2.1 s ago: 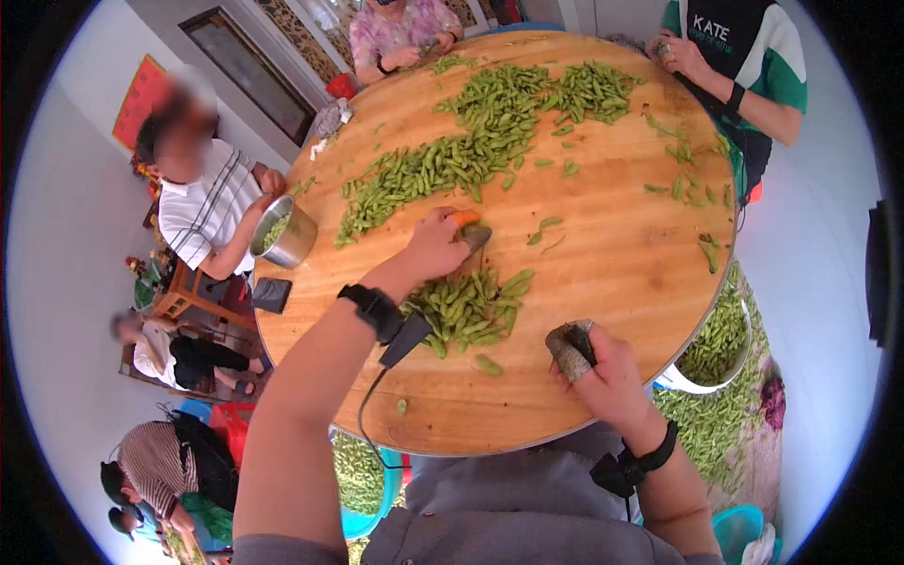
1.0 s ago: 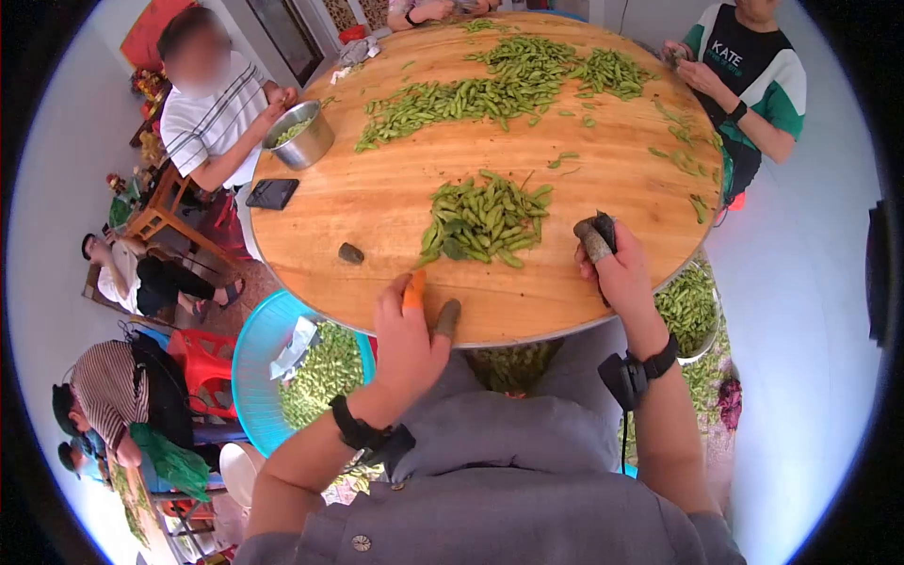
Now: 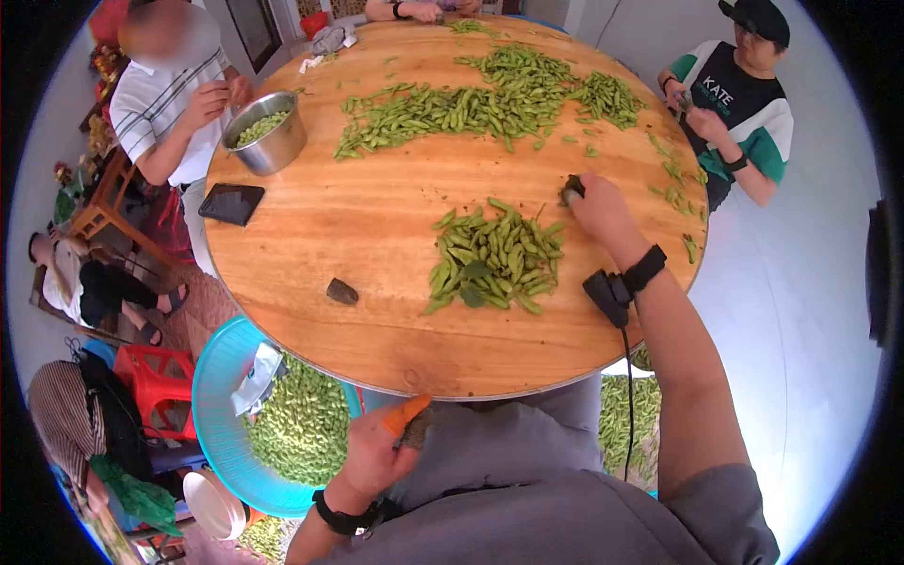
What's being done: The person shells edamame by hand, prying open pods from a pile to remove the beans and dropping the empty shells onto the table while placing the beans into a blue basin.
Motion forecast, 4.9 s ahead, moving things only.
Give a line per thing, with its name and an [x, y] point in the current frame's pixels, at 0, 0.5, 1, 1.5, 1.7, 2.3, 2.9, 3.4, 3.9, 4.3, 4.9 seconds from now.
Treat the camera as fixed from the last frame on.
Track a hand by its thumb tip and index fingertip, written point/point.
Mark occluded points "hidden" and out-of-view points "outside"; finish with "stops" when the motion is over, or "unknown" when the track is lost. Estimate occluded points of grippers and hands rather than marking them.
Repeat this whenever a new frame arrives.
small black shelling knife: [575, 186] [570, 349] [555, 394] [556, 408] [558, 409] [553, 412] [564, 400] [575, 392] [571, 393] [563, 315] [588, 346]
green edamame pod: hidden hidden hidden [517, 393] [513, 393] [506, 406] [495, 393] [525, 390] [496, 383] hidden hidden
green edamame pod: hidden hidden hidden hidden [531, 305] [531, 305] [531, 305] [531, 305] [531, 305] [532, 309] [540, 382]
left hand: [416, 433]/[427, 399] [499, 415]/[508, 374] [495, 435]/[516, 410] [509, 420]/[522, 399] [506, 412]/[517, 399] [523, 418]/[522, 412] [520, 397]/[513, 384] [506, 400]/[520, 379] [476, 406]/[500, 363] [492, 420]/[517, 372] [525, 377]/[541, 383]
right hand: [570, 195]/[582, 190] [548, 371]/[546, 364] [538, 411]/[534, 395] [556, 425]/[543, 386] [550, 421]/[533, 384] [550, 425]/[525, 410] [555, 408]/[537, 390] [567, 408]/[551, 383] [557, 411]/[562, 396] [556, 323]/[559, 308] [567, 358]/[561, 344]

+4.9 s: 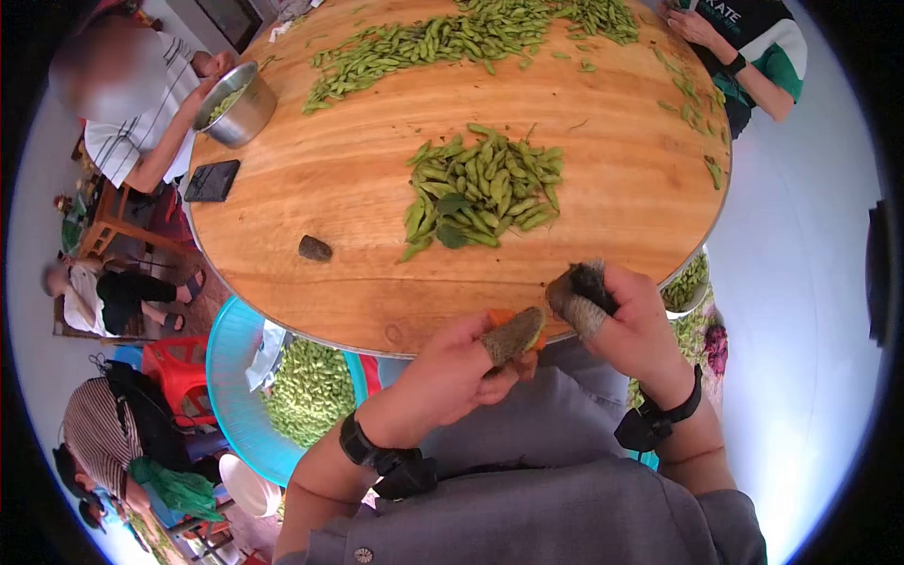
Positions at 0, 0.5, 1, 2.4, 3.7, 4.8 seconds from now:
small black shelling knife: [593, 290] [570, 321] [571, 322] [586, 327] hidden [555, 351]
green edamame pod: [537, 336] [525, 305] [526, 309] [521, 344] hidden [513, 348]
left hand: [514, 332]/[536, 338] [502, 341]/[516, 308] [504, 348]/[516, 313] [505, 346]/[520, 348] [525, 384]/[512, 380] [491, 356]/[507, 349]
right hand: [566, 306]/[559, 288] [566, 344]/[536, 293] [568, 343]/[534, 293] [568, 349]/[550, 329] [542, 358]/[532, 367] [557, 382]/[540, 355]

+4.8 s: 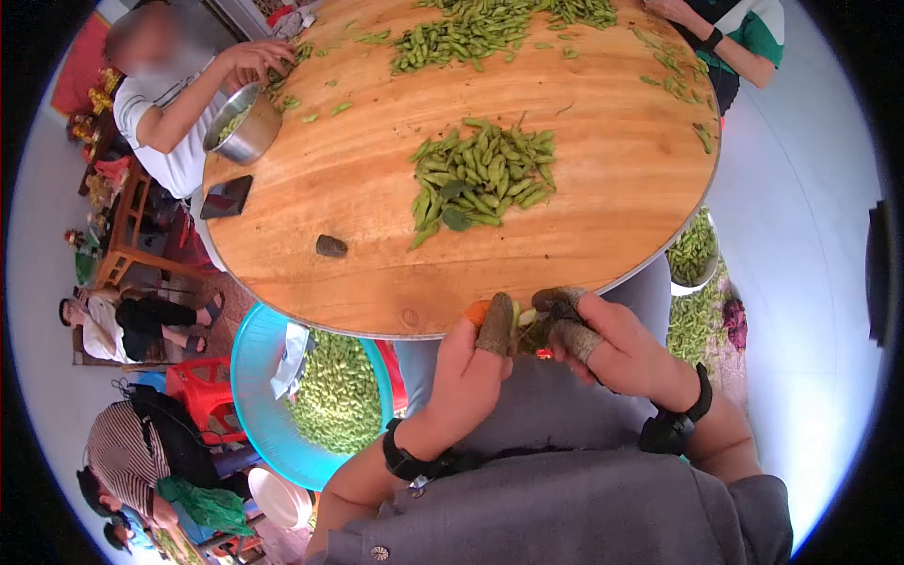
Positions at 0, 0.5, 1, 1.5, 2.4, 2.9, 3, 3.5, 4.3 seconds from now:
small black shelling knife: [564, 312] [554, 298] [544, 272] [536, 260] [550, 253] [551, 246] [556, 244] [564, 269] hidden
green edamame pod: [524, 316] [526, 285] [517, 269] [506, 260] [503, 258] hidden hidden hidden [508, 329]
left hand: [503, 324]/[517, 316] [505, 303]/[510, 267] [495, 278]/[493, 248] [486, 263]/[495, 239] [484, 268]/[503, 286] [519, 292]/[527, 299] [530, 296]/[536, 298] [511, 282]/[531, 297] [515, 301]/[530, 315]
right hand: [568, 342]/[550, 319] [564, 322]/[540, 307] [542, 292]/[521, 289] [542, 287]/[517, 274] [539, 271]/[516, 257] [532, 263]/[533, 277] [539, 262]/[537, 276] [540, 285]/[549, 277] [540, 335]/[551, 318]

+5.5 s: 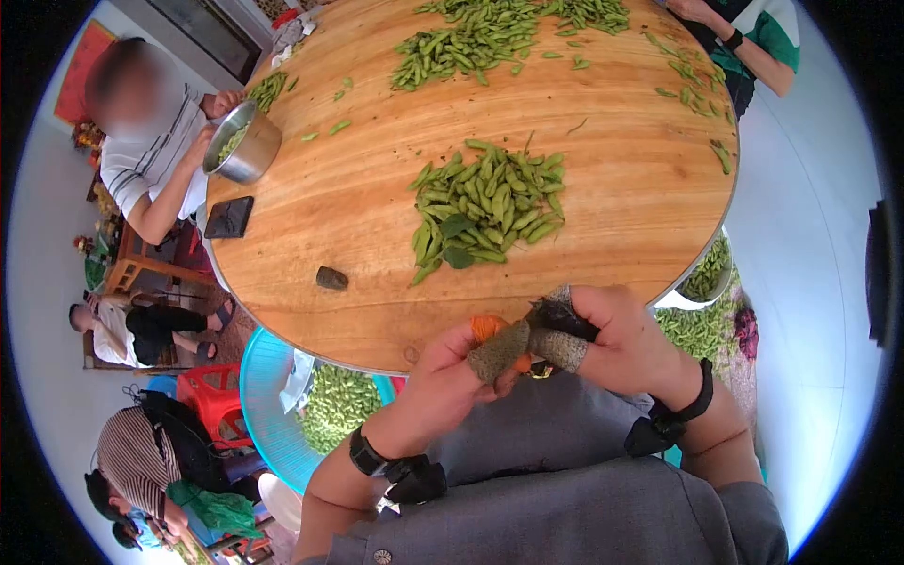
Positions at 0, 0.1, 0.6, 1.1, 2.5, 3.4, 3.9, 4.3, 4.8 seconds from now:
small black shelling knife: [565, 319] [555, 315] [543, 338] [550, 330] [557, 316] [584, 314] [563, 334] [576, 338] [570, 341]
green edamame pod: hidden hidden [494, 321] hidden hidden [538, 324] [516, 346] [519, 339] hidden
left hand: [500, 334]/[517, 335] [493, 333]/[512, 335] [489, 339]/[500, 340] [498, 339]/[510, 329] [506, 335]/[516, 363] [502, 354]/[517, 357] [491, 351]/[508, 334] [494, 349]/[511, 340] [503, 363]/[518, 343]
right hand: [546, 342]/[542, 323] [542, 351]/[531, 324] [532, 362]/[509, 313] [531, 344]/[507, 308] [543, 341]/[522, 304] [537, 337]/[545, 308] [528, 361]/[529, 330] [533, 355]/[533, 327] [532, 359]/[539, 331]

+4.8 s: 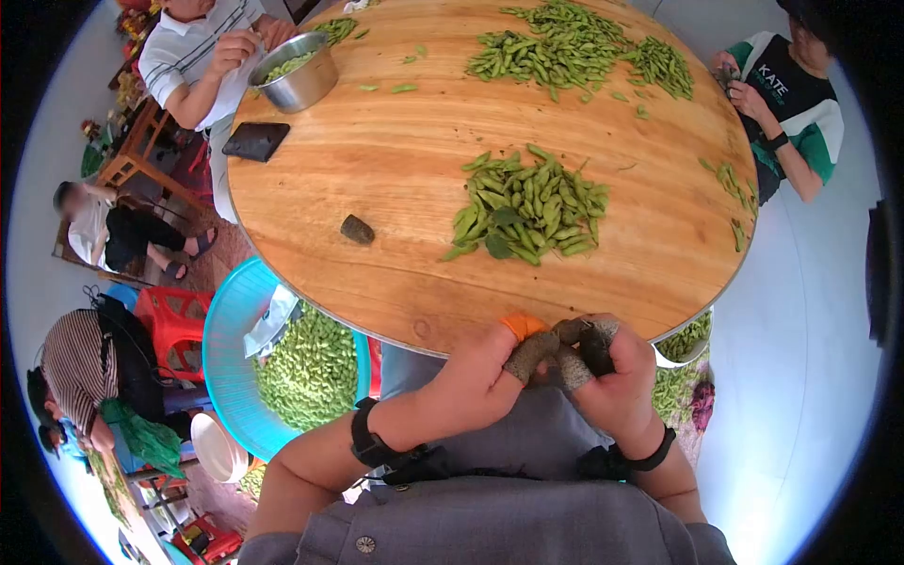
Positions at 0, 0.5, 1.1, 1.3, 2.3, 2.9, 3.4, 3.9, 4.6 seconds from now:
small black shelling knife: [595, 350] [586, 269] [624, 267] [627, 263] [595, 300] [586, 295] [593, 308] [601, 313] [592, 316]
green edamame pod: [576, 249] [572, 258] [567, 269] [574, 274] [557, 276] [564, 283] [553, 283] [545, 294] [549, 302]
left hand: [524, 358]/[543, 342] [523, 377]/[531, 365] [535, 357]/[570, 327] [531, 348]/[552, 318] [536, 311]/[551, 293] [544, 300]/[547, 294] [539, 308]/[541, 296] [547, 317]/[551, 304] [542, 339]/[549, 318]
right hand: [555, 360]/[569, 335] [568, 277]/[575, 258] [596, 274]/[597, 276] [604, 270]/[600, 276] [586, 319]/[572, 284] [579, 310]/[551, 284] [588, 327]/[566, 280] [592, 332]/[574, 283] [591, 339]/[563, 298]

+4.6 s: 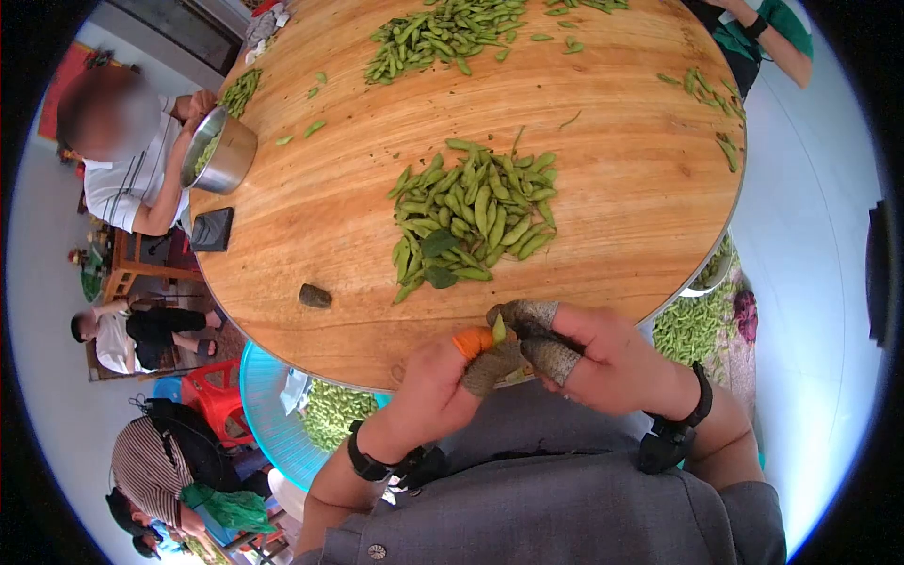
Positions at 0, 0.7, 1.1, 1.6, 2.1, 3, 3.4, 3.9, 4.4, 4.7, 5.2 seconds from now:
small black shelling knife: [548, 336] [549, 314] [545, 316] [546, 318] [543, 298] [561, 253] [538, 273] [538, 303] [539, 326] [541, 326] [527, 330]
green edamame pod: [499, 331] [505, 348] [506, 364] [515, 372] [524, 379] hidden hidden hidden hidden hidden hidden
green edamame pod: hidden [533, 244] [533, 244] [533, 244] [533, 244] [525, 248] [496, 293] [494, 287] [500, 310] [501, 314] [495, 328]
left hand: [503, 369]/[506, 344] [492, 350]/[504, 345] [480, 335]/[502, 341] [523, 379]/[516, 371] [505, 342]/[520, 355] [454, 325]/[485, 328] [477, 327]/[494, 295] [476, 337]/[495, 308] [474, 356]/[489, 323] [469, 371]/[486, 330] [477, 366]/[480, 343]
right hand: [552, 362]/[509, 326] [531, 346]/[530, 347] [528, 350]/[530, 347] [523, 347]/[528, 350] [522, 324]/[519, 326] [547, 269]/[559, 258] [520, 290]/[514, 293] [533, 329]/[514, 284] [538, 347]/[499, 300] [535, 350]/[499, 303] [523, 355]/[490, 320]

